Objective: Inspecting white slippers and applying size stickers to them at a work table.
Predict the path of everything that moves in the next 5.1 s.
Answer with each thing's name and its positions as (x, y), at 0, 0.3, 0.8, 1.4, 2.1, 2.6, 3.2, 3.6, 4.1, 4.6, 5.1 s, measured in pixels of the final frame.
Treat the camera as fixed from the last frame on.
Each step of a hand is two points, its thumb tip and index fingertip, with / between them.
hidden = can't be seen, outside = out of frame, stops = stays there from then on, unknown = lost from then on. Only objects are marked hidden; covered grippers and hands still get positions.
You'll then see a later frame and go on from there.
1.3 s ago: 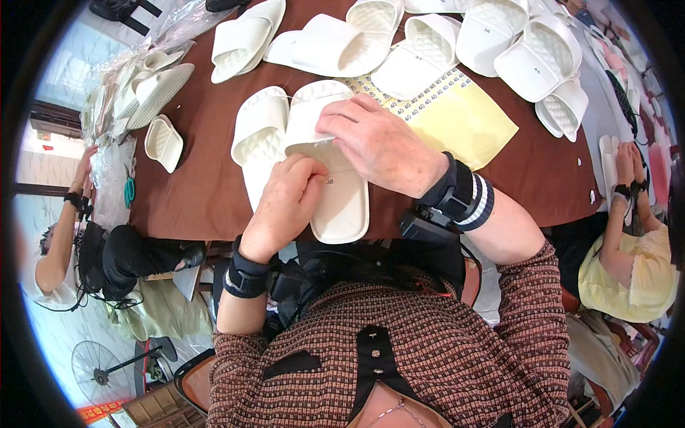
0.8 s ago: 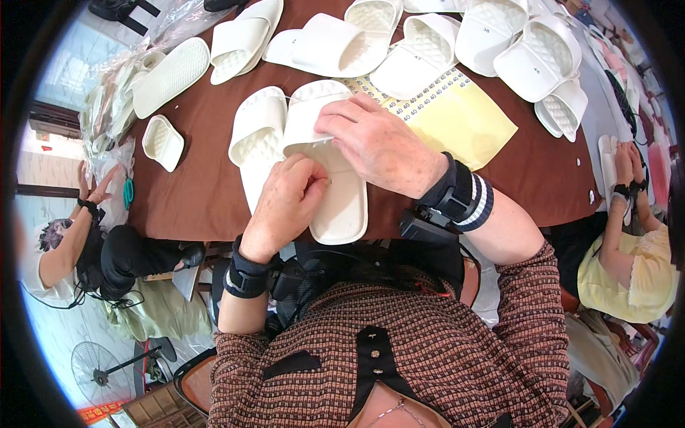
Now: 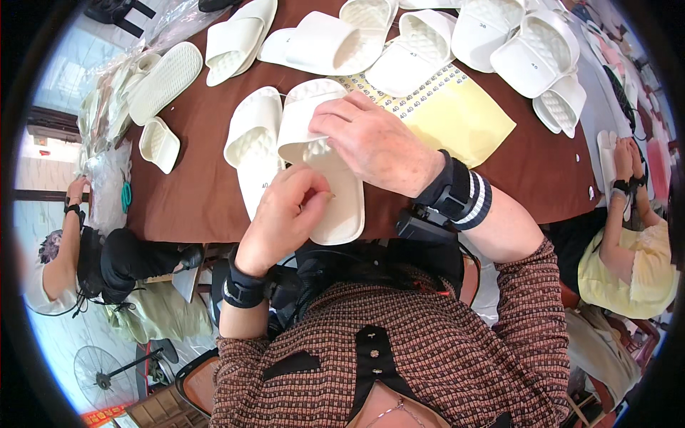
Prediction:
white slipper: (323, 160) (322, 159) (320, 160) (322, 157) (322, 154) (316, 153) (320, 160) (313, 161) hidden (576, 9) (576, 9)
white slipper: (255, 147) (255, 147) (255, 147) (255, 147) (255, 147) (255, 147) (255, 147) (246, 168) outside outside outside
left hand: (319, 196)/(317, 193) (334, 197)/(332, 192) (329, 196)/(328, 189) (322, 227)/(330, 213) (338, 227)/(345, 207) (346, 229)/(352, 209) (266, 209)/(263, 196) (234, 176)/(237, 169) (238, 177)/(242, 173) (237, 178)/(242, 176) (233, 188)/(237, 185)
right hand: (335, 142)/(319, 130) (336, 144)/(320, 132) (334, 141)/(318, 130) (322, 152)/(315, 140) (319, 149)/(316, 144) (336, 147)/(321, 124) (344, 141)/(324, 112) (339, 113)/(315, 92) unknown

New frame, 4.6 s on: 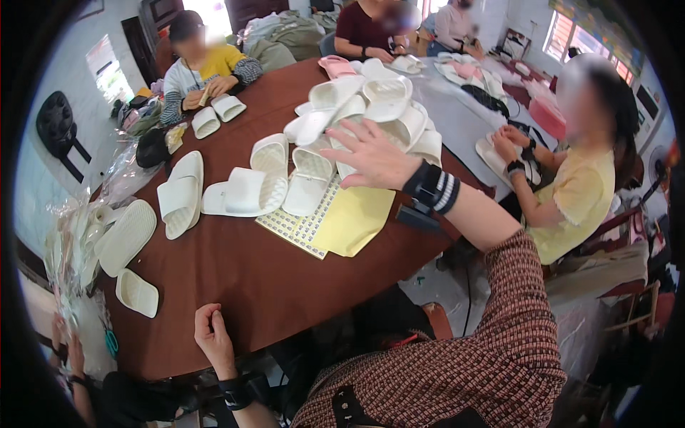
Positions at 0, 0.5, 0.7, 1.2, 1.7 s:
white slipper: (347, 148) (358, 132) (364, 125) (377, 129) (378, 133)
left hand: (214, 312)/(217, 309) (213, 320)/(215, 317) (212, 318)/(215, 315) (218, 313)/(219, 307) (318, 242)/(318, 217)
right hand: (345, 178)/(327, 147) (369, 157)/(357, 147) (375, 141)/(363, 134) (392, 144)/(384, 134) (414, 188)/(403, 186)

